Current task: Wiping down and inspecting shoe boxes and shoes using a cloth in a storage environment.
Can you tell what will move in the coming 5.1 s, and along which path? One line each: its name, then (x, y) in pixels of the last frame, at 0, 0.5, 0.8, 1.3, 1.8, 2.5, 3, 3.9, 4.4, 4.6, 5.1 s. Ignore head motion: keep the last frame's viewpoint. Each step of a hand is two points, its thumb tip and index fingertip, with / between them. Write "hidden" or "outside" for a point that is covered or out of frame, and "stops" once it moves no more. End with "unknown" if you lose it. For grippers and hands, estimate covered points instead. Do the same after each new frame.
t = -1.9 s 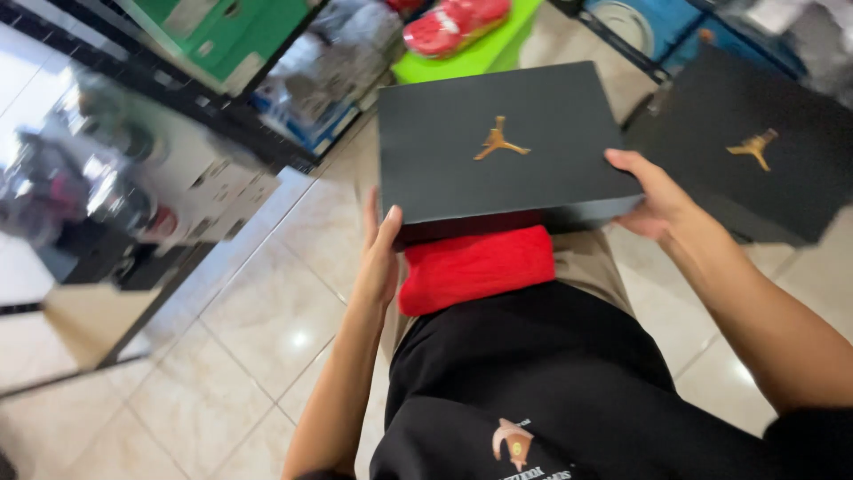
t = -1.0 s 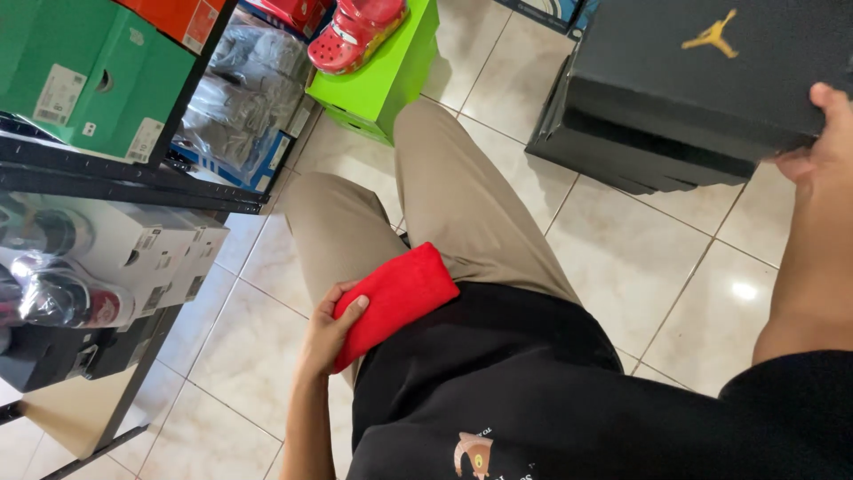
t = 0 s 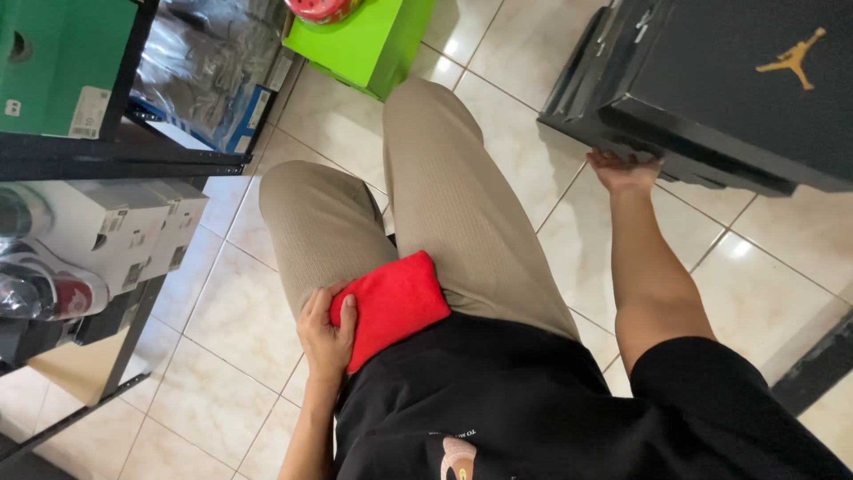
red cloth: (391, 305) (387, 308) (386, 315) (320, 248) (277, 287) (291, 267) (277, 129) (335, 172) (255, 282) (291, 223) (254, 324)
wrapped red, black and white sneaker: (51, 289) (51, 289) (51, 289) (51, 289) (51, 289) (41, 324) (185, 293) (275, 278) (299, 280) (284, 285) (300, 280)
left hand: (350, 293)/(352, 284) (347, 301)/(351, 288) (360, 308)/(349, 302) (320, 264)/(299, 246) (214, 315)/(149, 285) (24, 338)/(71, 313) (196, 368)/(218, 346) (253, 340)/(268, 317) (255, 329)/(301, 306) (266, 332)/(273, 310) (308, 352)/(250, 312)
right hand: (661, 149)/(633, 151) (654, 154)/(631, 129) (592, 131)/(577, 127) (435, 212)/(369, 190) (339, 248)/(319, 209) (327, 307)/(291, 289) (282, 129)/(280, 97) (354, 211)/(343, 182) (323, 339)/(275, 312) (308, 247)/(284, 202) (296, 370)/(248, 352)

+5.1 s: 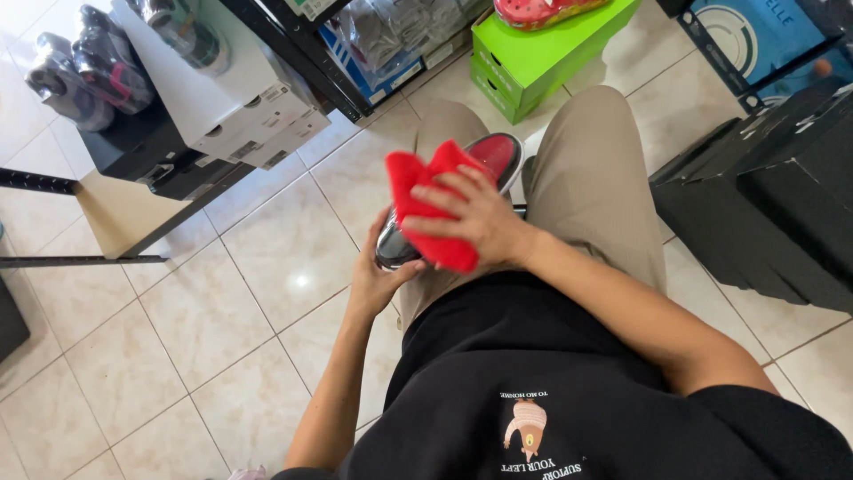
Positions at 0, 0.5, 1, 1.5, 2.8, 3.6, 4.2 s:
red cloth: (433, 203) (437, 197) (485, 136) (490, 152) (438, 201) (456, 164) (452, 167)
wrapped red, black and white sneaker: (450, 200) (468, 206) (413, 200) (431, 211) (438, 165) (451, 208) (446, 202)
left hand: (425, 266)/(387, 209) (445, 289)/(407, 213) (383, 204)/(387, 197) (421, 257)/(391, 204) (423, 206)/(423, 212) (443, 277)/(402, 206) (436, 245)/(398, 198)
right hand: (433, 266)/(407, 227) (412, 241)/(409, 207) (463, 210)/(443, 157) (465, 188)/(461, 149) (467, 287)/(426, 247) (457, 220)/(447, 175) (466, 215)/(451, 176)

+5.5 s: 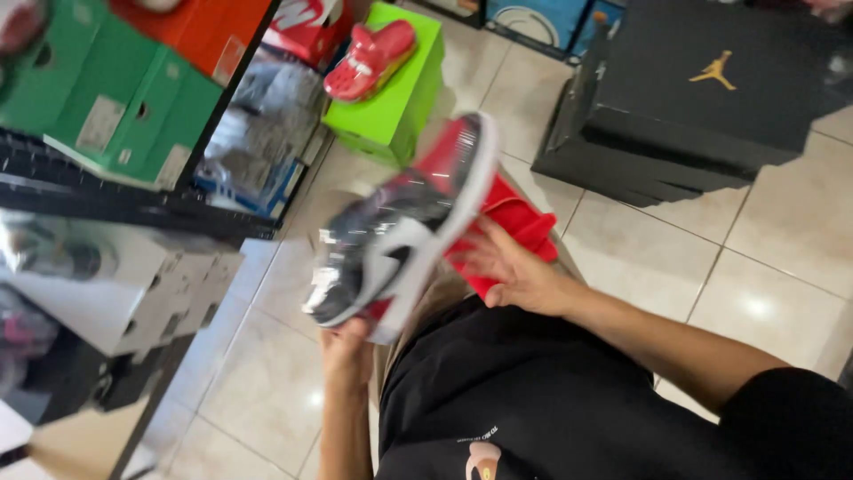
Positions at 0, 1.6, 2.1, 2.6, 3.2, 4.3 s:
red cloth: (513, 229) (483, 231) (485, 226) (507, 175) (419, 117) (409, 109)
wrapped red, black and white sneaker: (404, 227) (643, 80) stops
green Crocs shoe box: (386, 83) (386, 83) (386, 83) (386, 83) (386, 83) (381, 111)
left hand: (365, 322)/(347, 278) (523, 258)/(519, 221) (468, 230)/(427, 208) (450, 211)/(443, 202) (387, 215)/(382, 207) (341, 159)/(340, 169)
right hand: (481, 304)/(465, 218) (744, 67)/(707, 60) (514, 290)/(469, 249) (516, 180)/(529, 172) (427, 115)/(435, 103) (419, 88)/(418, 100)

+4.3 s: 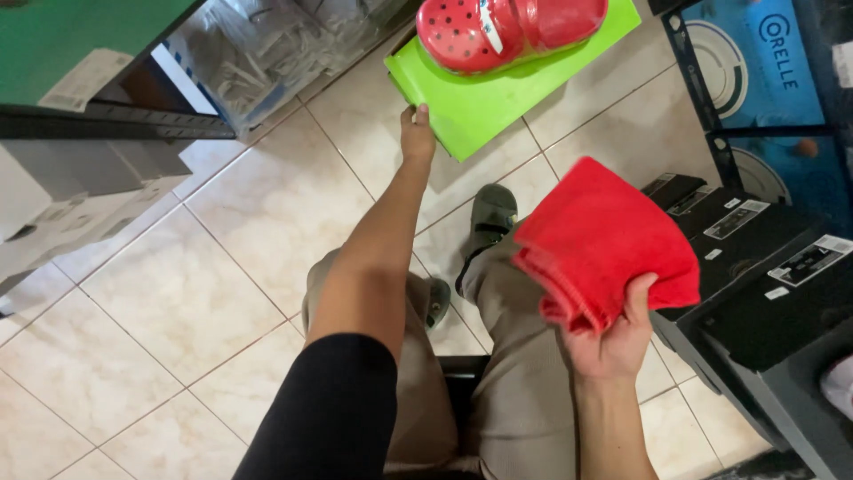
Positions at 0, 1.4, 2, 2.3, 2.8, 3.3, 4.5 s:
red cloth: (606, 247) (704, 191) outside outside outside outside outside
red Crocs clog: (512, 27) (577, 98) outside outside outside outside outside
green Crocs shoe box: (513, 69) (558, 156) outside outside hidden hidden hidden
left hand: (422, 104)/(409, 106) (426, 173)/(399, 138) outside outside outside outside outside
right hand: (658, 259)/(625, 235) (652, 188)/(675, 182) outside outside outside outside outside

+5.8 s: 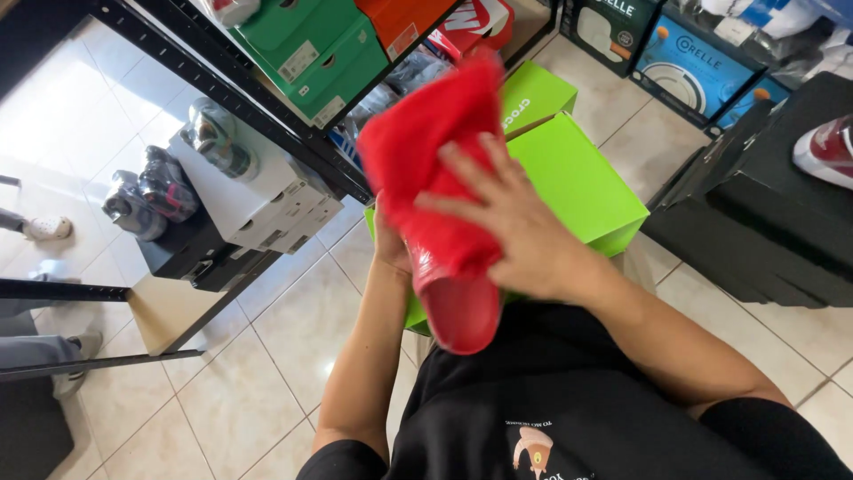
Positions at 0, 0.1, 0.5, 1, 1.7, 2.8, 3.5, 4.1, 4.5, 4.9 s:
red cloth: (433, 160) (404, 231) (509, 110) (457, 154) (536, 153) (530, 162) (575, 115) (462, 215) (624, 150) (511, 107)
red Crocs clog: (453, 273) (457, 257) (450, 254) (428, 246) (461, 231) (221, 224) (208, 209) stops
green Crocs shoe box: (533, 207) (533, 207) (533, 207) (533, 207) (533, 207) (533, 207) (533, 207) (492, 222) (474, 211) (490, 207)
left hand: (399, 181)/(431, 170) (405, 181)/(438, 163) (421, 184)/(437, 180) (437, 171)/(466, 173) (417, 170)/(449, 162) (240, 229)/(256, 233) (343, 223)/(319, 205) (407, 182)/(406, 166) (433, 175)/(433, 183) (452, 232)/(423, 215)
right hand: (495, 263)/(426, 199) (473, 291)/(400, 257) (528, 124)/(515, 123) (473, 235)/(467, 170) (545, 188)/(554, 182) (554, 158)/(569, 145) (607, 147)/(615, 132) (523, 262)/(463, 234) (600, 211)/(642, 163) (533, 145)/(517, 107)

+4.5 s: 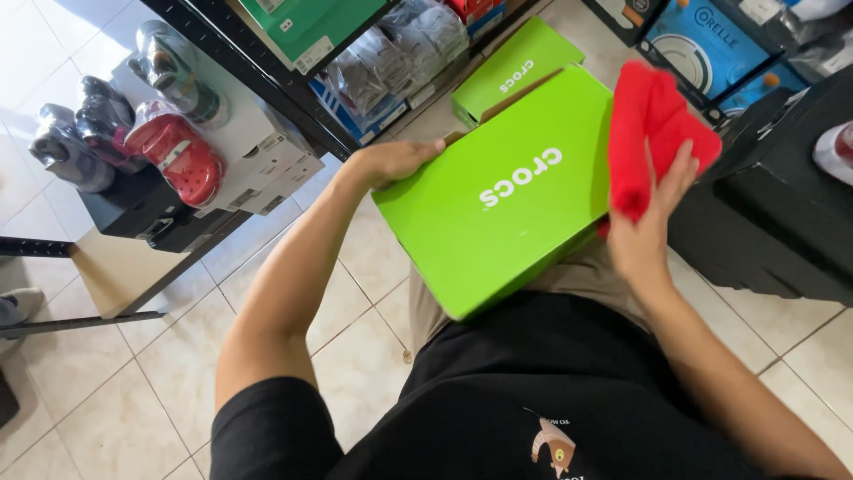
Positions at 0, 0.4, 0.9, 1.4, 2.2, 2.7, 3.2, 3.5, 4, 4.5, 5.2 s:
red cloth: (653, 133) (529, 76) (369, 163) (490, 84) (513, 114) (528, 120) (547, 110) (552, 120) (552, 128) (558, 120) (597, 81)
green Crocs shoe box: (507, 187) (511, 182) (512, 176) (506, 180) (522, 202) (520, 209) (526, 211) (530, 224) (533, 227) (538, 223) (542, 216)
left hand: (446, 143)/(439, 152) (462, 208)/(428, 186) (600, 313)/(595, 250) (497, 262)/(499, 223) (431, 281)/(468, 227) (365, 221)/(370, 201) (370, 232)/(383, 228) (384, 240)/(390, 241) (384, 249)/(390, 246) (393, 246)/(397, 237) (428, 189)/(431, 182)
right hand: (618, 196)/(669, 149) (548, 120)/(534, 76) (411, 165)/(379, 154) (533, 115)/(493, 83) (497, 131)/(516, 129) (515, 139)/(525, 139) (528, 114)/(537, 127) (535, 121)/(544, 132) (535, 124)/(540, 136) (543, 116)/(546, 128) (660, 43)/(613, 32)

